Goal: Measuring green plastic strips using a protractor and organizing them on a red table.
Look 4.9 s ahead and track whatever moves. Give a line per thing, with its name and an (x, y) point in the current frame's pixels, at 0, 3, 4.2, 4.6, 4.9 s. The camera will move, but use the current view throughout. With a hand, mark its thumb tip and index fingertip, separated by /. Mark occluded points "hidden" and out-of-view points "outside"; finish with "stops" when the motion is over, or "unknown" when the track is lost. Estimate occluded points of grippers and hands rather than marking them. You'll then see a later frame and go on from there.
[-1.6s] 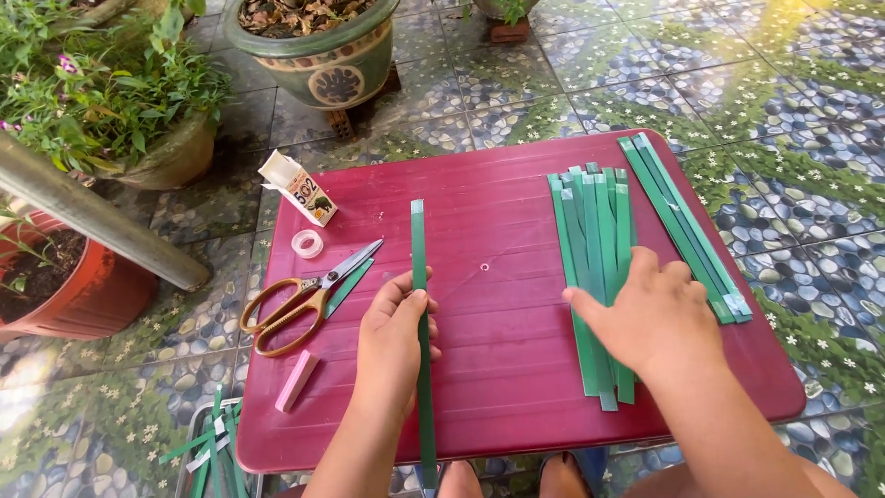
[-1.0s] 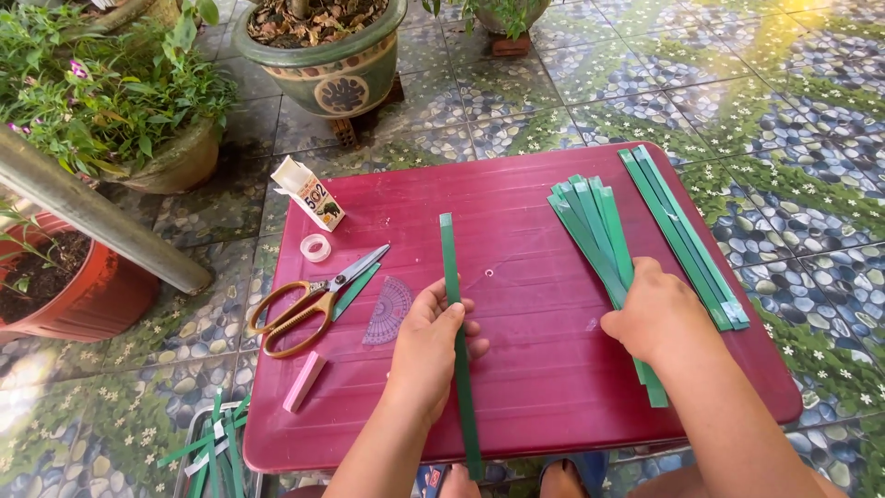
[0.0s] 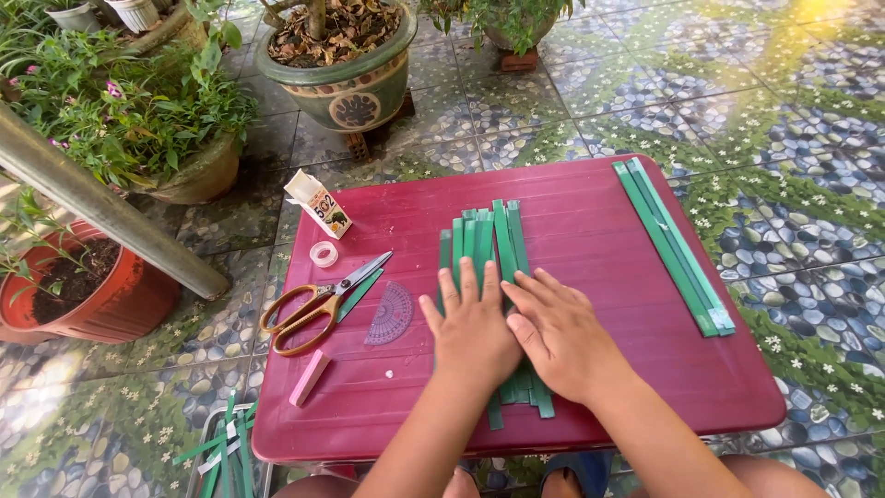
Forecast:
left hand: (521, 312)/(489, 266) (437, 324)/(427, 282) (496, 340)/(465, 289) (496, 332)/(464, 280) (504, 337)/(498, 287)
right hand: (514, 318)/(505, 287) (748, 490)/(714, 436) (519, 345)/(516, 301) (513, 337)/(522, 286) (496, 335)/(504, 284)

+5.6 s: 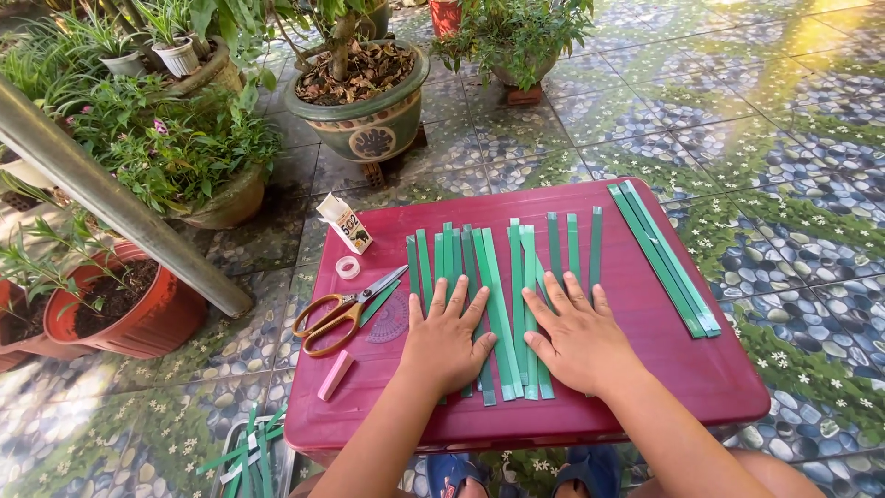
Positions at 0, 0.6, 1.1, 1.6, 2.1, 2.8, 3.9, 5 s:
left hand: (493, 334)/(485, 290) (521, 354)/(511, 301) (531, 352)/(520, 300) (539, 356)/(519, 301) (505, 332)/(489, 286) (479, 320)/(460, 277) (555, 348)/(553, 293) (591, 355)/(564, 293)
right hand: (527, 335)/(527, 295) (536, 330)/(530, 290) (530, 327)/(547, 292) (534, 322)/(545, 282) (504, 335)/(506, 291) (491, 355)/(492, 308) (550, 299)/(569, 260) (592, 300)/(572, 270)

